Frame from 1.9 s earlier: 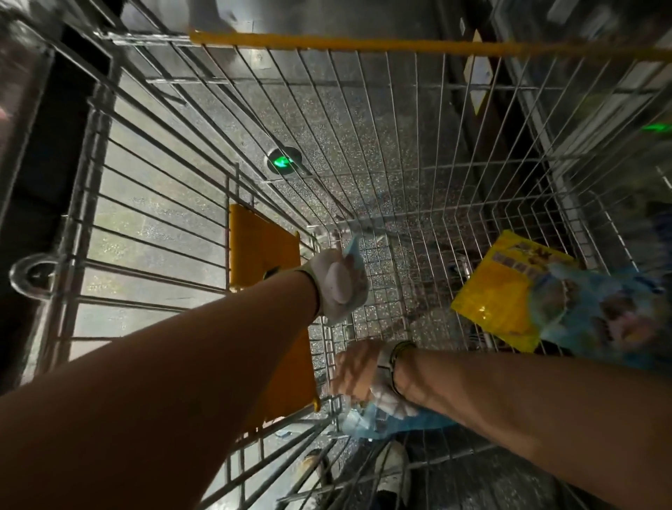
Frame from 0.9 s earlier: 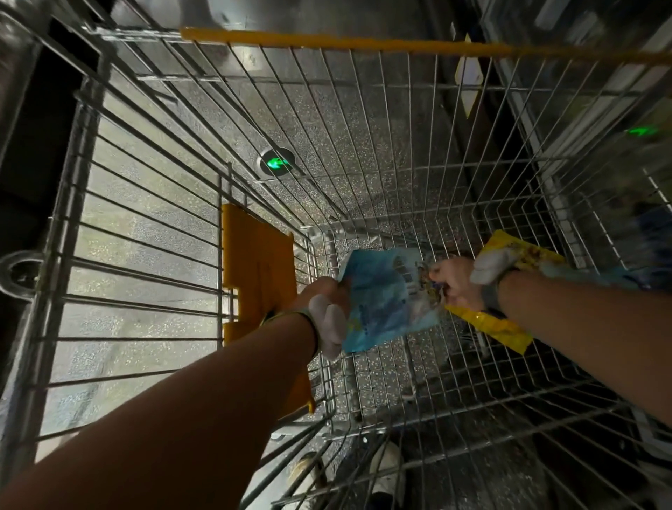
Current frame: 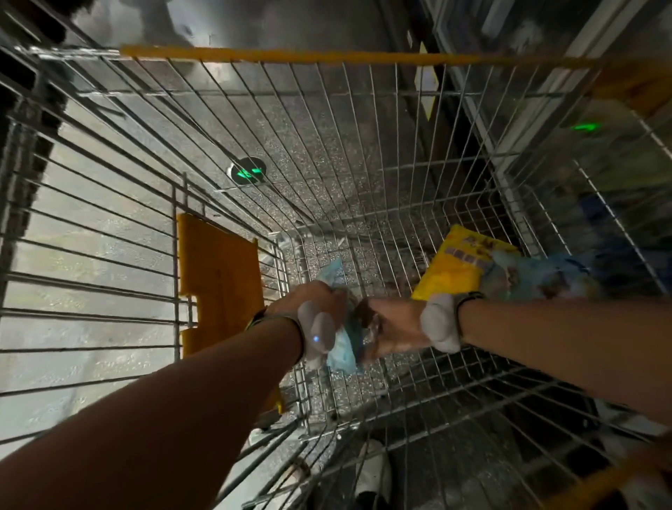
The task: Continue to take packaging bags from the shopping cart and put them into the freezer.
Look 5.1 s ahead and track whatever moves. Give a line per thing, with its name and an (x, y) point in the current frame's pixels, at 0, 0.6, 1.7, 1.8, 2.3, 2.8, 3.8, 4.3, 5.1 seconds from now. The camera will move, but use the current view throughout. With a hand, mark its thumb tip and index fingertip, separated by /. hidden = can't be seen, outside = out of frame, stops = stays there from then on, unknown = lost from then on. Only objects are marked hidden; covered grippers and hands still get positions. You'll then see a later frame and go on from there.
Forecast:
light blue cheese stick pouch: (336, 305) (381, 324) (403, 321) (403, 322) (425, 314) (581, 258) hidden hidden hidden
left hand: (342, 287)/(336, 314) (385, 268)/(360, 293) (402, 294)/(386, 296) (403, 295)/(386, 296) (425, 283)/(405, 280) outside/(577, 120) unknown
right hand: (375, 364)/(318, 331) (397, 301)/(388, 292) (540, 303)/(502, 295) (553, 306)/(500, 294) (439, 295)/(438, 283) outside unknown

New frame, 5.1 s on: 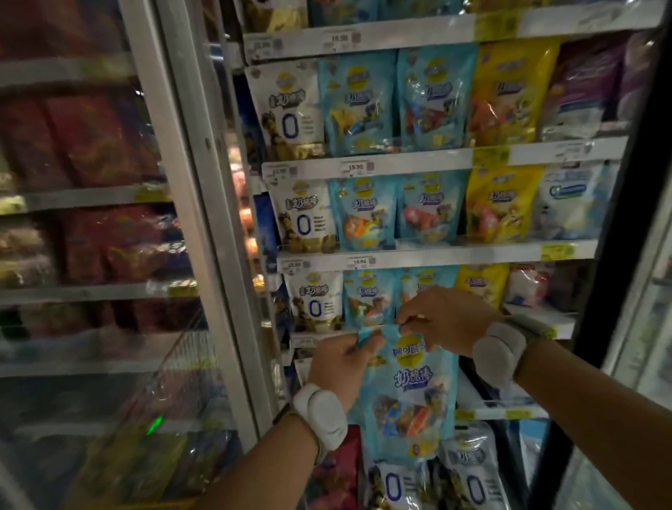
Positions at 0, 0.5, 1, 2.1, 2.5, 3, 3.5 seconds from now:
light blue cheese stick pouch: (410, 391) (419, 373) (430, 374) (422, 357) stops
left hand: (381, 334)/(355, 366) (404, 345)/(385, 372) (423, 376)/(415, 383) (412, 366)/(410, 374) (409, 363)/(407, 373) (407, 361)/(403, 371) (411, 357)/(408, 357)
right hand: (401, 323)/(395, 322) (421, 336)/(416, 338) (430, 353)/(426, 358) (429, 353)/(427, 353) (440, 374)/(447, 361) (429, 379)/(437, 356) (431, 374)/(433, 356)

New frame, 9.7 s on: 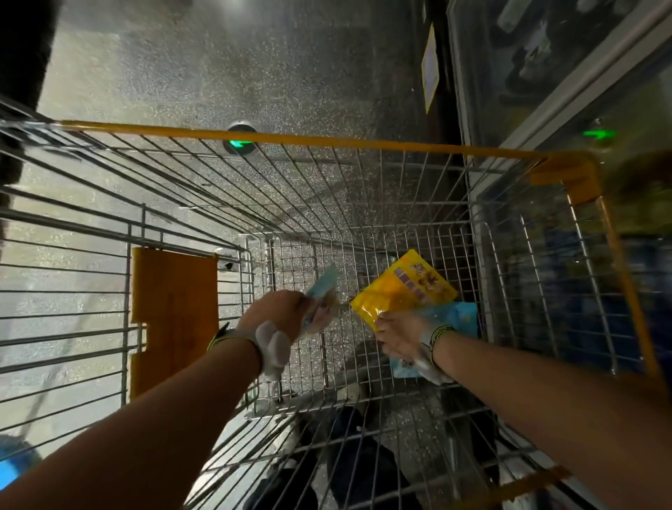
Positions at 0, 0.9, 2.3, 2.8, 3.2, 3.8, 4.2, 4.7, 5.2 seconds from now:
light blue cheese stick pouch: (320, 300) (291, 297) (290, 289) (290, 306) hidden hidden hidden hidden hidden
light blue cheese stick pouch: (439, 334) (344, 305) (307, 299) (304, 325) (251, 394) hidden hidden hidden hidden
yellow cheese stick pouch: (404, 294) (404, 294) (401, 302) (399, 289) (431, 263) (465, 477) hidden hidden hidden
left hand: (310, 301)/(304, 315) (289, 291)/(289, 307) (301, 274)/(293, 292) (296, 317)/(277, 319) (251, 325)/(278, 304) (266, 494)/(304, 371) unknown
right hand: (371, 344)/(380, 355) (391, 299)/(392, 295) (423, 286)/(436, 287) (441, 265)/(441, 263) (491, 256)/(485, 249) (519, 342)/(507, 306) unknown

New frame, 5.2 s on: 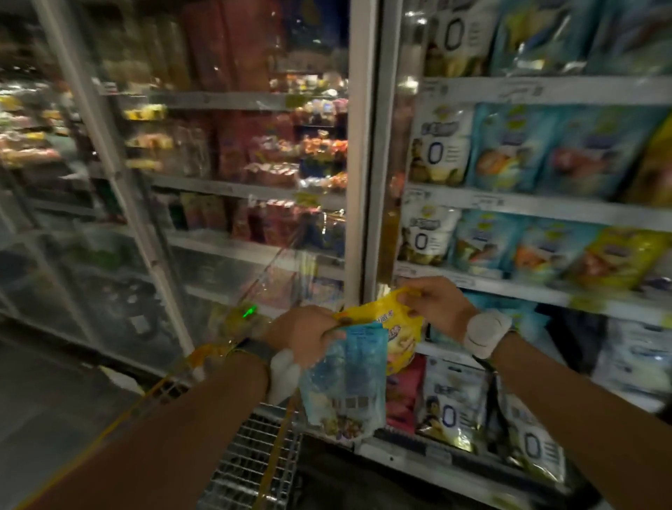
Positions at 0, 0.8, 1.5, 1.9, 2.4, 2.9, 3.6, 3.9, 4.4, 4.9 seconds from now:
light blue cheese stick pouch: (345, 382) (485, 392) (488, 353) (489, 345) (488, 335) (487, 334) (485, 332) (488, 327) (494, 283) (526, 221)
yellow cheese stick pouch: (393, 328) (507, 346) (560, 358) (568, 348) (554, 335) (549, 338) (549, 334) (558, 332) stops
left hand: (349, 330)/(333, 333) (494, 347)/(477, 348) (488, 327)/(474, 332) (488, 321)/(473, 326) (486, 311)/(474, 316) (486, 313)/(472, 318) (484, 308)/(470, 312) (492, 302)/(474, 304) (504, 257)/(488, 258) (541, 176)/(513, 183)
right hand: (397, 300)/(393, 293) (517, 339)/(514, 346) (568, 340)/(570, 346) (577, 333)/(584, 341) (571, 325)/(570, 330) (562, 322)/(566, 324) (557, 335)/(566, 316) (548, 321)/(540, 321) (509, 254)/(513, 253) (546, 177)/(545, 171)

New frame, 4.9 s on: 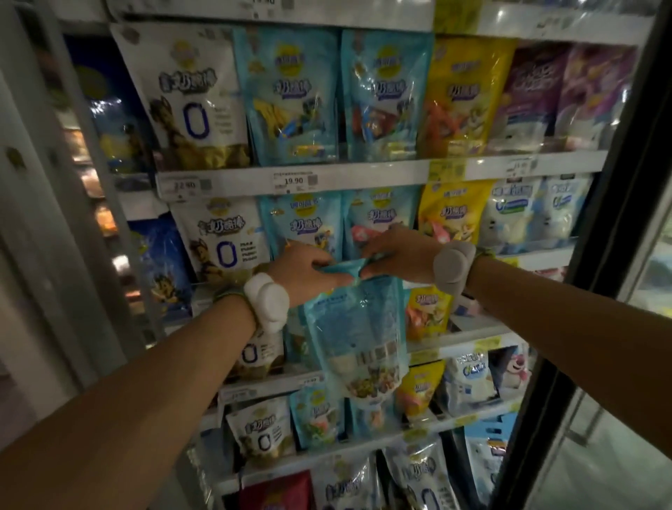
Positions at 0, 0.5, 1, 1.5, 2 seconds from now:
light blue cheese stick pouch: (357, 331) (366, 244) (360, 217) (352, 197) (408, 189)
left hand: (356, 278)/(331, 288) (351, 185)/(348, 191) (325, 155)/(322, 191) (312, 128)/(314, 145) (308, 118)/(317, 169)
right hand: (361, 275)/(359, 265) (367, 175)/(364, 169) (366, 153)/(363, 123) (371, 144)/(377, 147) (419, 117)/(431, 124)

